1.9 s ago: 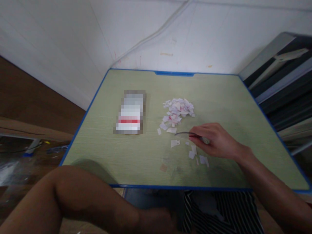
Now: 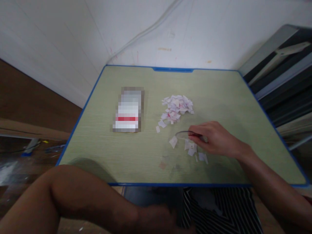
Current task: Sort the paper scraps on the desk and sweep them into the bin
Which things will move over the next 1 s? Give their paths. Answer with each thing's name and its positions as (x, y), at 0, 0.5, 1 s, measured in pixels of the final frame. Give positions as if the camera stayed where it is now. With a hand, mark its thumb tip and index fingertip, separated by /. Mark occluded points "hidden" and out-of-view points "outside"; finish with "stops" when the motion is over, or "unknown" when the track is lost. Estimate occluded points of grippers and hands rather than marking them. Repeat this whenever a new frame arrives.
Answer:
clear plastic protractor: (189, 136) (201, 132) (203, 136)
right hand: (190, 137)/(195, 142) (200, 132)/(205, 137) (200, 138)/(206, 143)

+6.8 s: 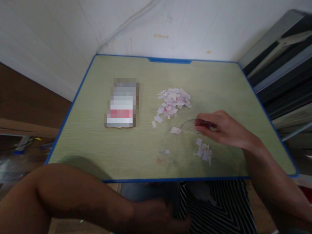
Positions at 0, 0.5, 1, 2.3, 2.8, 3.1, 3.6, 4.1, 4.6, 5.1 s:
clear plastic protractor: (196, 126) (191, 128) (189, 130) (197, 126) (202, 128) (203, 128) (218, 138) (195, 121) (175, 127) (194, 140)
small bunch of white paper scraps: (204, 151) (204, 151) (204, 151) (204, 151) (204, 151) (204, 151) (206, 152) (209, 157) stops
pale pink paper scrap: (175, 131) (175, 131) (175, 132) (178, 125) (183, 129) (184, 132) (200, 144) hidden hidden hidden
right hand: (196, 127)/(200, 131) (191, 127)/(194, 132) (190, 128)/(193, 133) (197, 126)/(202, 131) (203, 128)/(209, 133) (202, 129)/(209, 134) (214, 138)/(224, 142) (196, 123)/(200, 127) (177, 127)/(181, 131) (191, 139)/(199, 142)

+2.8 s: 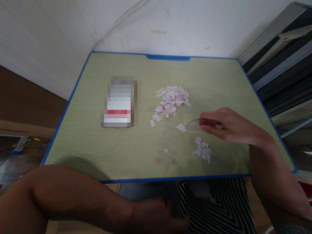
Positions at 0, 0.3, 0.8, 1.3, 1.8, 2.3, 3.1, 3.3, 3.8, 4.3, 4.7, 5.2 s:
clear plastic protractor: (201, 126) (202, 126) (217, 136) (194, 120) (174, 125) (193, 138) (197, 143) (215, 139) (171, 130) (162, 151) (155, 159) (160, 157)
small bunch of white paper scraps: (203, 150) (203, 150) (205, 150) (208, 156) stops
pale pink paper scrap: (181, 128) (183, 131) (199, 142) hidden hidden hidden hidden hidden hidden hidden hidden hidden
tiny white paper scrap: (166, 151) (166, 151) (166, 151) (166, 151) (166, 151) (166, 151) (181, 153) hidden hidden hidden hidden hidden
right hand: (202, 127)/(208, 131) (201, 127)/(208, 132) (213, 136)/(223, 140) (195, 122)/(199, 125) (176, 126)/(180, 129) (190, 137)/(198, 141) (195, 142)/(204, 147) (208, 138)/(218, 142) (173, 132)/(176, 135) (166, 152)/(170, 156) (158, 161)/(162, 165) (161, 160)/(166, 163)

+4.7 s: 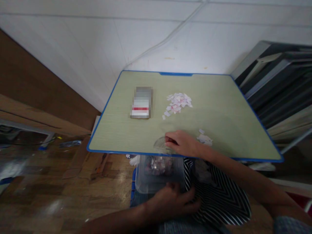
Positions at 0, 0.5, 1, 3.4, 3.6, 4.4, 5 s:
clear plastic protractor: (165, 142) (169, 140) (170, 147) (187, 106) (177, 108) (177, 119) (179, 121)
bunch of white and pink paper scraps: hidden hidden hidden (172, 114) (171, 114) (179, 124) (179, 123)
left hand: (189, 204)/(199, 201) (185, 198)/(195, 197) (183, 198)/(193, 196) unknown
right hand: (168, 144)/(170, 147) (170, 142)/(174, 144) (172, 147)/(177, 150) (186, 107)/(188, 110) (177, 106)/(173, 108) (180, 118)/(175, 120) (181, 119)/(178, 123)

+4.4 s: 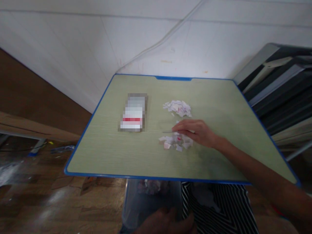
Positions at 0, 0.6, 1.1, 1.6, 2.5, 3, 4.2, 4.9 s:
clear plastic protractor: (175, 133) (177, 135) (170, 127) (159, 130) (183, 147) (180, 153) (184, 155) (202, 144)
bunch of white and pink paper scraps: (176, 140) (176, 138) (184, 131) stops
right hand: (178, 132)/(172, 133) (179, 134)/(175, 136) (170, 126)/(168, 129) (159, 129)/(156, 131) (184, 146)/(185, 149) (179, 151)/(183, 155) (185, 154)/(188, 158) (199, 143)/(207, 148)

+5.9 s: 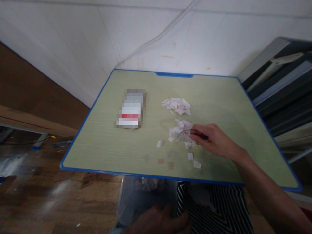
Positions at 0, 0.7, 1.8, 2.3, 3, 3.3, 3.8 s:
clear plastic protractor: (189, 136) (188, 134) (177, 133) (168, 132) (180, 148) (184, 142) (198, 135)
right hand: (190, 135)/(195, 140) (188, 135)/(192, 140) (177, 135)/(179, 138) (170, 133)/(173, 136) (180, 146)/(185, 149) (184, 141)/(190, 145) (194, 137)/(203, 141)

